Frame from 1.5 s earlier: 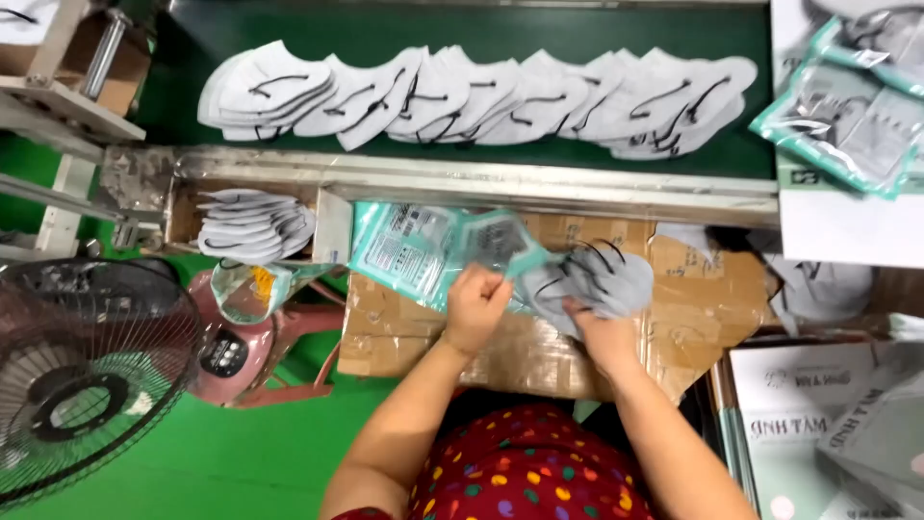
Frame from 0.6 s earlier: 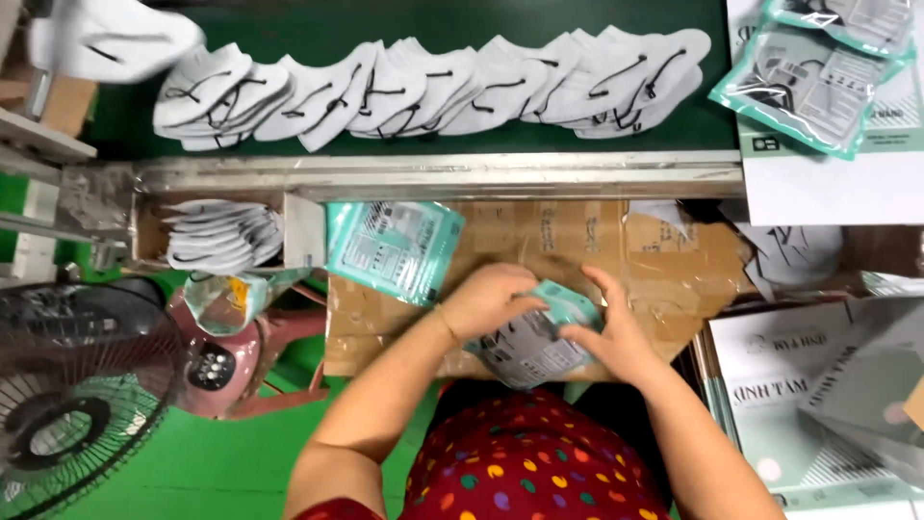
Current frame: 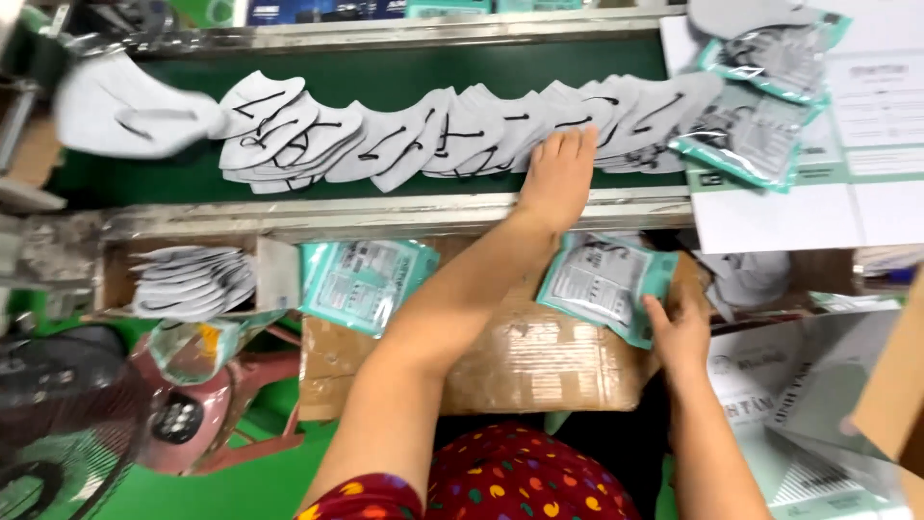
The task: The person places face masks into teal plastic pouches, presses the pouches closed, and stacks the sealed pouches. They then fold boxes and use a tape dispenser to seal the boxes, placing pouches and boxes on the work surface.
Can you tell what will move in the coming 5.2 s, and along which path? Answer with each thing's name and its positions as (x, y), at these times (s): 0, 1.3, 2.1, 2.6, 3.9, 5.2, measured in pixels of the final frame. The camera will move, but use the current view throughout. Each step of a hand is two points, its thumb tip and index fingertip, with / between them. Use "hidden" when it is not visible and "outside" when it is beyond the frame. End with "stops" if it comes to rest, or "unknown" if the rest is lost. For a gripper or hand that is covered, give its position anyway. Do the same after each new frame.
stack of grey face masks: (624, 123) (665, 110) (582, 287) hidden (486, 330) (528, 305)
stack of grey face masks: hidden hidden hidden (700, 154) hidden (700, 320)
bunch of filled teal pouches: (754, 108) (754, 108) (809, 89) (763, 54) (744, 100) (744, 100)
flat white and green printed box: (823, 166) (908, 107) (876, 116) (846, 91) (722, 200) (722, 200)
left hand: (584, 164)/(591, 130) (686, 113)/(678, 106) (560, 304)/(575, 270) (719, 135)/(739, 129) (469, 324)/(476, 329) (534, 316)/(549, 260)
right hand: (653, 301)/(653, 303) (768, 213)/(774, 176) (783, 202)/(792, 161) (764, 191)/(778, 155) (540, 315)/(533, 299) (675, 331)/(690, 312)

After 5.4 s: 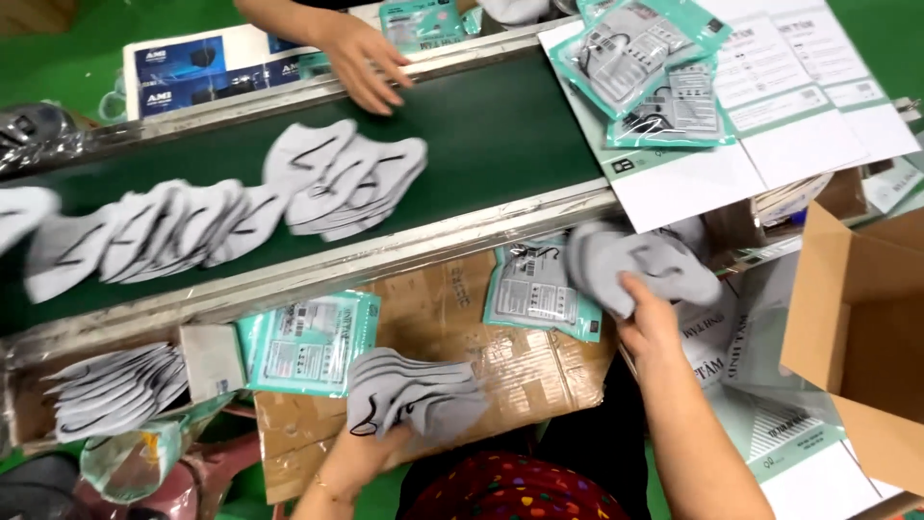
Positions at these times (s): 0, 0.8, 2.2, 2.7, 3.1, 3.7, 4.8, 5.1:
teal plastic pouch: hidden hidden (408, 414) (432, 402) (458, 412) (463, 398) (581, 296) (581, 296)
stack of grey face masks: (416, 394) (422, 360) (415, 311) (415, 311) (415, 311) (415, 311) (439, 346) (422, 348)
stack of grey face masks: (642, 269) (574, 319) (444, 362) hidden hidden hidden hidden hidden
left hand: (416, 430)/(425, 396) (406, 371)/(385, 316) (384, 371)/(370, 353) (417, 366)/(414, 362) (455, 384)/(447, 383) (454, 374)/(448, 366) (388, 386)/(365, 341) (418, 384)/(387, 327)
right hand: (625, 276)/(626, 267) (560, 335)/(556, 313) (433, 405)/(428, 378) (473, 403)/(467, 390) (481, 388)/(480, 383) (485, 376)/(484, 372) (470, 345)/(470, 313) (444, 364)/(452, 322)

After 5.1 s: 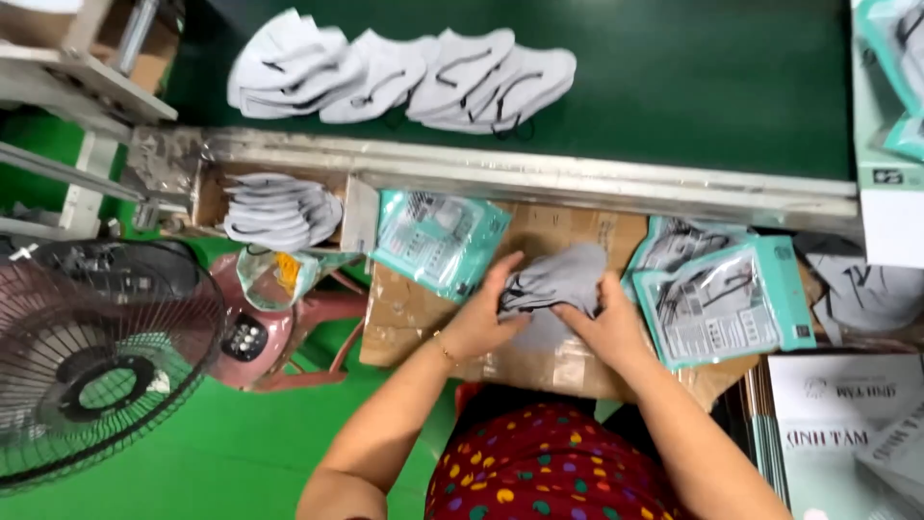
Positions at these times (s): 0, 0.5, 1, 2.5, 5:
teal plastic pouch: hidden (444, 231) (470, 241) (643, 368) hidden
stack of grey face masks: (556, 289) (582, 298) (561, 295) hidden hidden
stack of grey face masks: (491, 81) (491, 81) (491, 81) (491, 81) (773, 150)
left hand: (526, 319)/(518, 254) (483, 270)/(487, 248) (501, 269)/(500, 263) (675, 314)/(663, 309) (714, 165)/(732, 156)
right hand: (557, 311)/(579, 274) (576, 322)/(570, 287) (545, 324)/(546, 290) (699, 346)/(708, 335) (922, 477)/outside

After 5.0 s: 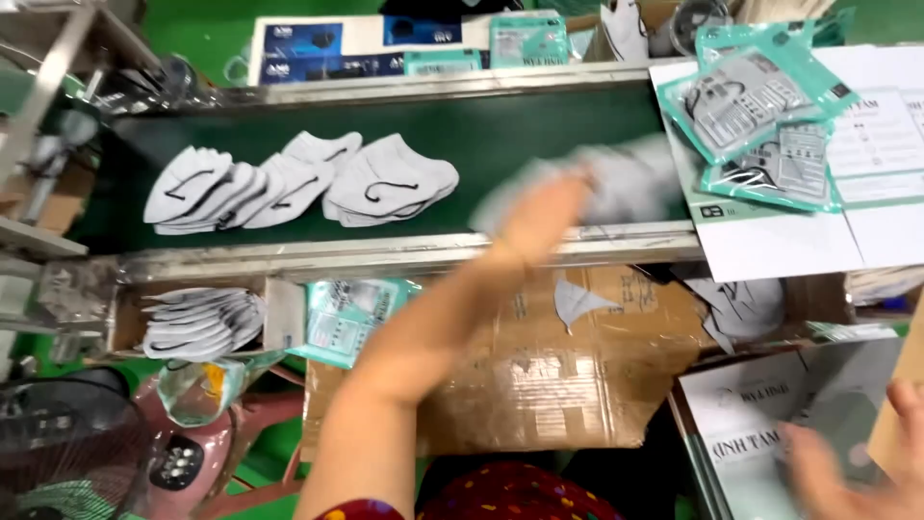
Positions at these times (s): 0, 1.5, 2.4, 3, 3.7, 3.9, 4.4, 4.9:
teal plastic pouch: hidden (361, 303) (463, 390) (479, 372) (506, 363) (593, 282) (603, 279) (603, 279)
stack of grey face masks: (592, 188) (556, 321) (522, 355) hidden hidden hidden hidden hidden
stack of grey face masks: (378, 181) (378, 181) (378, 181) (378, 181) (378, 181) (545, 146) (575, 141) (552, 335)
left hand: (576, 201)/(589, 191) (387, 307)/(385, 306) (481, 339)/(474, 334) (492, 342)/(491, 336) (505, 317)/(498, 314) (490, 197)/(477, 162) (569, 164)/(573, 131) (514, 361)/(541, 311)
right hand: (788, 431)/(891, 392) (543, 349)/(544, 331) (501, 391)/(499, 363) (522, 374)/(527, 338) (551, 341)/(549, 341) (617, 304)/(623, 292) (622, 341)/(644, 316) (555, 361)/(564, 322)

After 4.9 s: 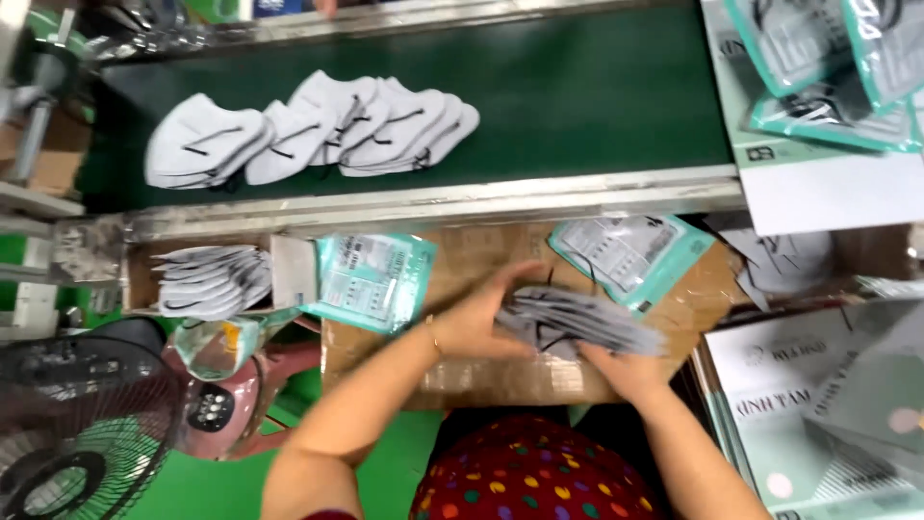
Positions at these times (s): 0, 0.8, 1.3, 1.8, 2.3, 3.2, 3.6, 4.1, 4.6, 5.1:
teal plastic pouch: (628, 256) (628, 256) (628, 256) (628, 256) (628, 256) (628, 256) (628, 256) (628, 256) (628, 256) (634, 288)
teal plastic pouch: hidden (382, 268) (382, 278) (484, 313) (513, 341) (536, 365) (538, 362) (532, 350) (548, 359) (563, 331)
stack of grey face masks: (577, 321) (556, 330) (556, 328) (551, 315) hidden hidden hidden hidden hidden hidden
left hand: (536, 351)/(565, 298) (415, 292)/(412, 277) (405, 279)/(403, 276) (505, 310)/(496, 290) (519, 308)/(515, 307) (543, 333)/(540, 327) (549, 341)/(541, 320) (525, 320)/(520, 309) (539, 337)/(536, 326) (532, 336)/(547, 309)
right hand: (579, 345)/(590, 305) (559, 345)/(558, 321) (551, 346)/(552, 325) (524, 349)/(530, 321) (545, 362)/(546, 349) (569, 345)/(574, 345) (570, 342)/(571, 340) (582, 339)/(579, 341) (578, 342)/(580, 339) (668, 310)/(662, 288)

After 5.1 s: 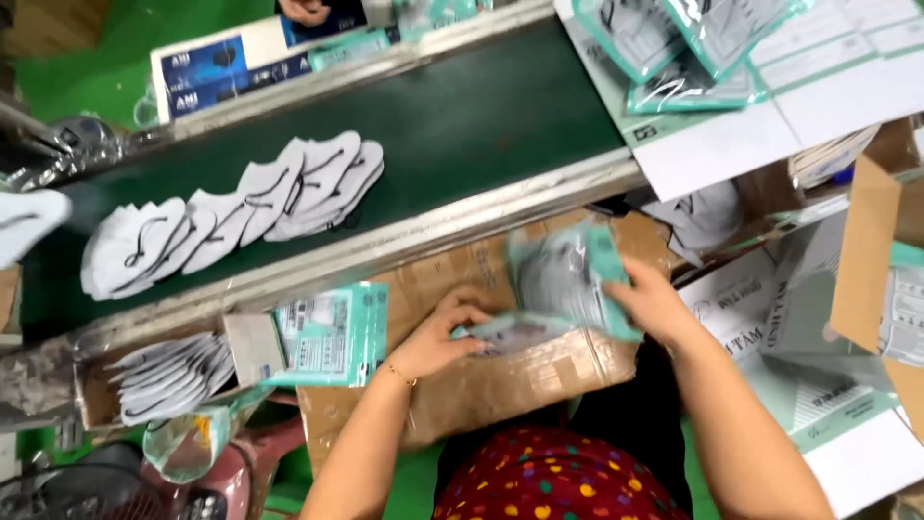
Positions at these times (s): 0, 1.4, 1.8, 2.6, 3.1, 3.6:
bunch of filled teal pouches: (686, 51) (686, 51) (720, 30) (553, 334) outside (891, 242)
open cardboard box: (873, 282) (873, 282) (873, 282) (873, 282) outside outside
left hand: (485, 344)/(493, 316) outside (677, 0)/(643, 49) (536, 381)/(508, 297) (809, 281)/(863, 275) (833, 334)/(852, 336)
right hand: (604, 289)/(595, 270) (880, 41)/(889, 30) (751, 10)/(804, 8) (569, 368)/(631, 275) outside (815, 293)/(812, 242)

